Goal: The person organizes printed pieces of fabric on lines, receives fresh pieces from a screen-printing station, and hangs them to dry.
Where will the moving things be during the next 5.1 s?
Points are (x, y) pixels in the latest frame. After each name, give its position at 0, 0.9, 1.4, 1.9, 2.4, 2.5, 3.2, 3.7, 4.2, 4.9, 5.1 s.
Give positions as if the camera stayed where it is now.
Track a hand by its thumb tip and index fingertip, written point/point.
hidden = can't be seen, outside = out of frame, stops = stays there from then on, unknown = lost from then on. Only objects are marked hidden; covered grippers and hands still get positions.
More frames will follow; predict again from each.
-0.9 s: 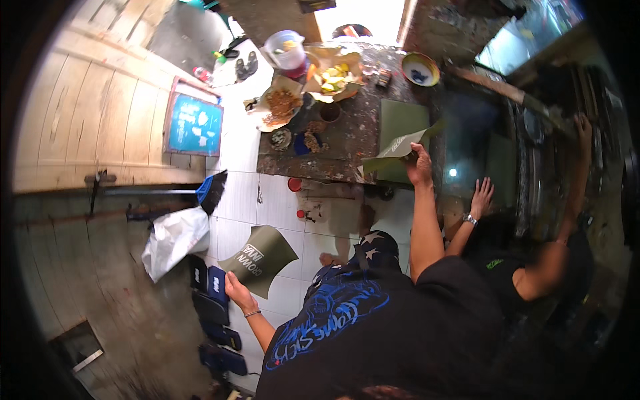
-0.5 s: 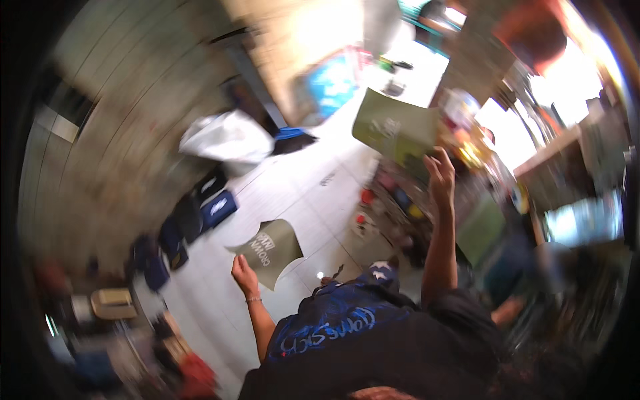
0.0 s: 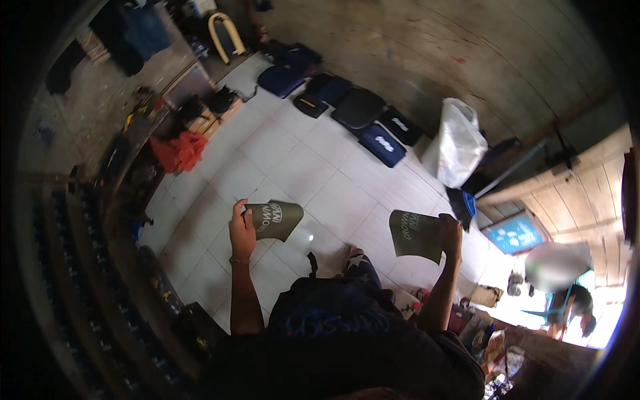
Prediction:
olive green printed fabric piece: (273, 219) (215, 97) (217, 45) (214, 32) (220, 17) (223, 15) outside outside (279, 11) stops
olive green printed fabric piece: (416, 235) (310, 71) (286, 29) outside (270, 9) (272, 9) (267, 3) (267, 3) (267, 3) (267, 3) hidden
left hand: (249, 210)/(247, 202) (198, 95)/(196, 95) (205, 40)/(203, 41) (203, 26)/(201, 28) (212, 12)/(211, 14) (215, 10)/(214, 12) outside (228, 12)/(229, 13) (217, 24)/(217, 26) (261, 32)/(262, 33) (273, 44)/(273, 47)
right hand: (441, 221)/(442, 214) (322, 62)/(323, 62) (294, 26)/(295, 26) outside (278, 9)/(283, 8) (279, 9)/(286, 7) outside outside (287, 12)/(295, 9) (248, 81)/(247, 84) (246, 90)/(246, 95)

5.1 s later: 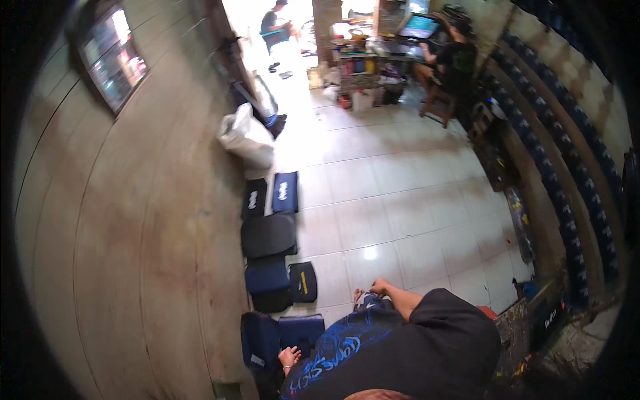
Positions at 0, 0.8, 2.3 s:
left hand: (289, 345)/(291, 345) (301, 181)/(303, 184) (337, 78)/(338, 80)
right hand: (371, 292)/(372, 290) (394, 209)/(392, 211) (384, 58)/(386, 60)

